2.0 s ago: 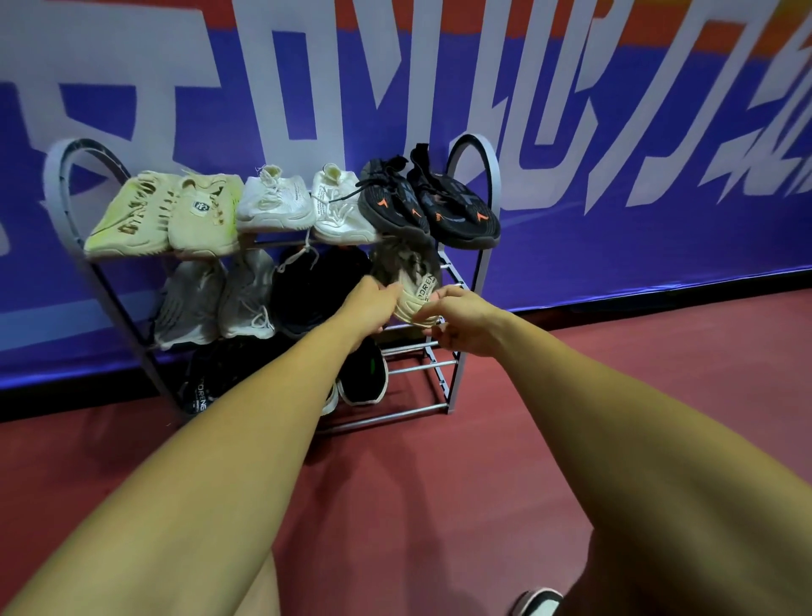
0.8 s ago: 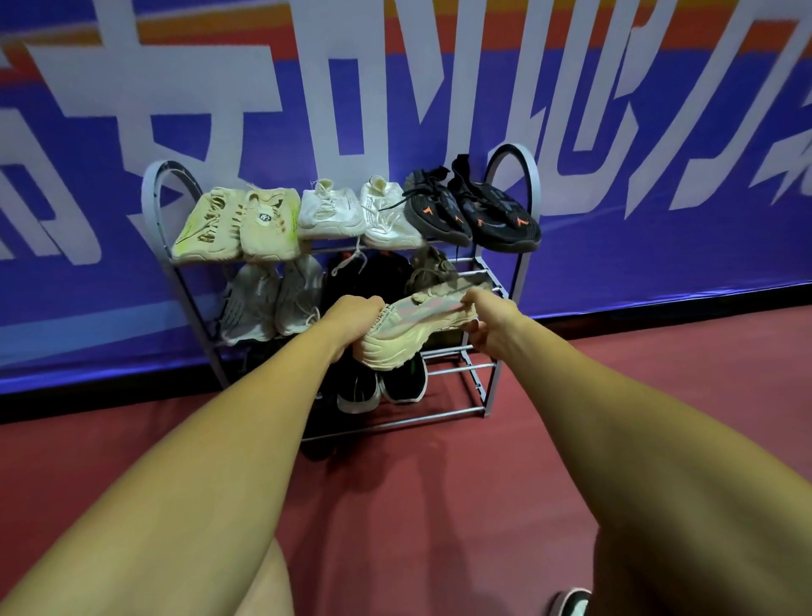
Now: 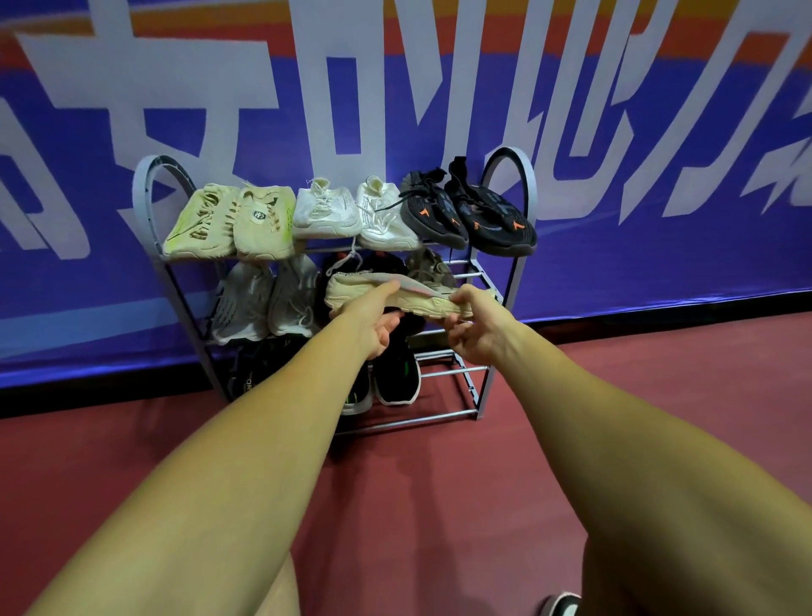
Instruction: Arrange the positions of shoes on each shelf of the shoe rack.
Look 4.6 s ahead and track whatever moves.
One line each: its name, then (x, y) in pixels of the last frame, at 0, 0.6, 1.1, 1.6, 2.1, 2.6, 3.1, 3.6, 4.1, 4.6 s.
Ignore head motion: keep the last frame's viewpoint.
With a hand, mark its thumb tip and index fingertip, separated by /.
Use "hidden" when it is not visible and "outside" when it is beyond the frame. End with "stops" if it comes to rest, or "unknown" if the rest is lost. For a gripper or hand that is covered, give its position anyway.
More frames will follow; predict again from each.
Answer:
beige sneaker: (401, 295) (405, 294) (452, 286) (475, 283) stops
black sneaker with grey mesh pattern: (247, 368) (247, 368) (247, 368) (247, 368) (247, 368) (247, 368) (247, 368) (247, 368) (247, 368) (240, 385)
left hand: (403, 288)/(398, 308) (398, 278)/(378, 290) (453, 290)/(429, 282) (478, 312)/(466, 301) (485, 312)/(475, 296) (470, 333)/(468, 324) (382, 355)/(379, 347) (304, 383)/(302, 370) (258, 400)/(259, 387) (241, 410)/(245, 389)
right hand: (447, 304)/(447, 307) (464, 326)/(460, 321) (482, 323)/(473, 318) (496, 324)/(487, 325) (498, 317)/(497, 322) (497, 322)/(496, 326) (410, 340)/(412, 339) (342, 364)/(346, 370) (293, 393)/(297, 396) (258, 395)/(262, 405)

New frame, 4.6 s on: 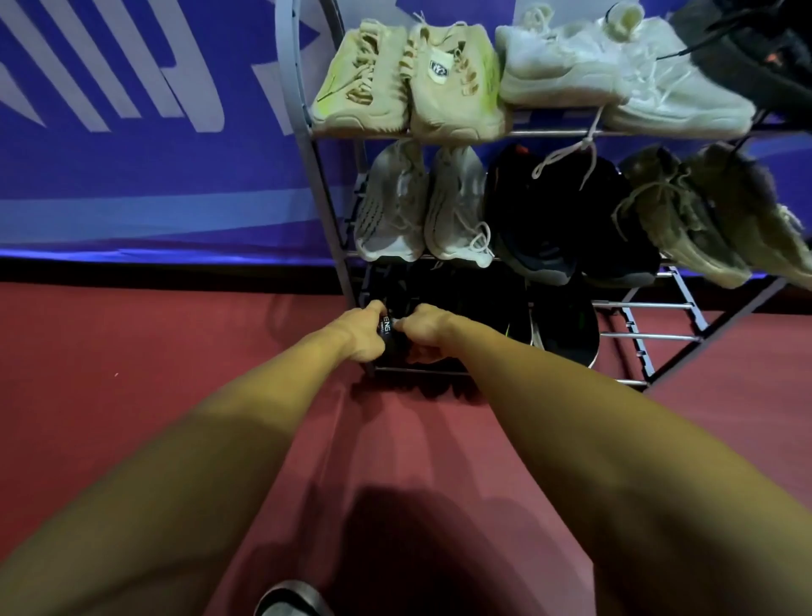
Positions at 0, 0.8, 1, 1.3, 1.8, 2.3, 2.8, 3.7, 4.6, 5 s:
black sneaker with grey mesh pattern: (388, 318) (412, 323) (445, 340) (498, 362) (501, 428) (467, 423) (469, 389) (400, 329) (388, 318) (385, 320)
left hand: (378, 340)/(381, 313) (383, 319)/(405, 295) (411, 328)/(431, 296) (460, 342)/(486, 302) (484, 388)/(488, 381) (462, 367)/(474, 360) (443, 349)/(446, 346) (377, 346)/(387, 319) (377, 347)/(368, 311) (369, 355)/(366, 316)
right hand: (397, 326)/(402, 339) (416, 317)/(429, 328) (468, 335)/(480, 342) (527, 356)/(541, 364) (558, 378)/(566, 370) (534, 354)/(554, 380) (483, 397)/(488, 367) (403, 345)/(420, 312) (390, 348)/(411, 323) (393, 348)/(413, 315)

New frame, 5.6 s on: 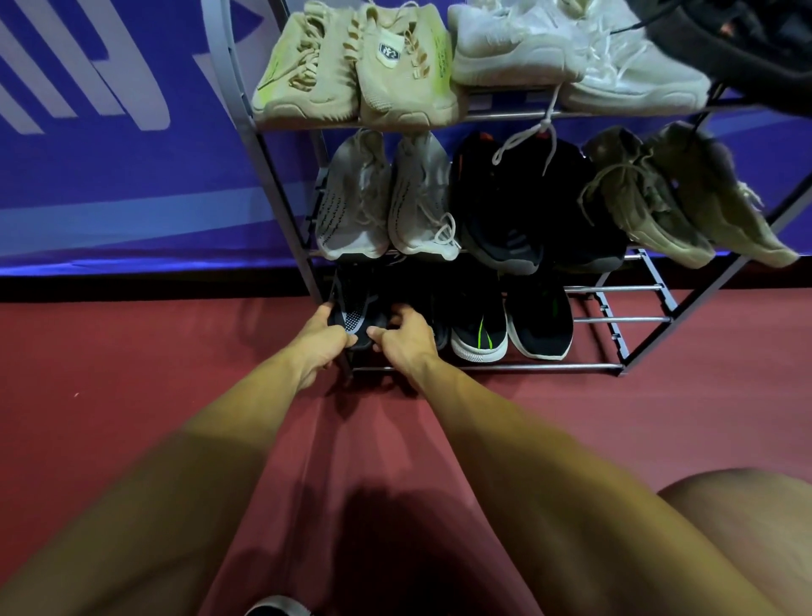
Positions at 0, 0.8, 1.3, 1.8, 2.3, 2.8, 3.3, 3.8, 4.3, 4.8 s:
black sneaker with green stripes: (478, 318) (478, 318) (488, 320) (500, 310) (524, 338) (564, 375) (551, 355) (534, 389) (526, 372) (511, 331)
left hand: (354, 338)/(347, 303) (394, 351)/(378, 335) (483, 341)/(460, 316) (485, 328)/(467, 313) (501, 354)/(498, 361) (500, 381)/(508, 345) (525, 357)/(516, 353) (503, 381)/(479, 364) (480, 352)/(456, 358) (480, 334)/(472, 333)
right hand: (363, 330)/(380, 314) (448, 342)/(458, 329) (493, 356)/(506, 340) (513, 333)/(515, 334) (519, 330)/(521, 350) (608, 374)/(586, 365) (591, 326)/(573, 336) (604, 335)/(607, 354) (547, 350)/(550, 345) (536, 369)/(535, 348)

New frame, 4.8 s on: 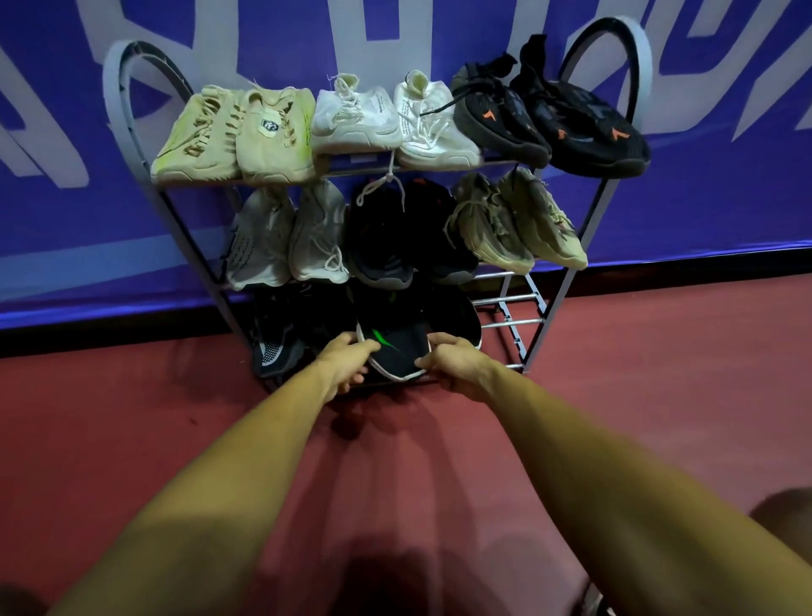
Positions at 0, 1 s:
right hand: (423, 367)/(419, 350) (406, 349)/(415, 339)

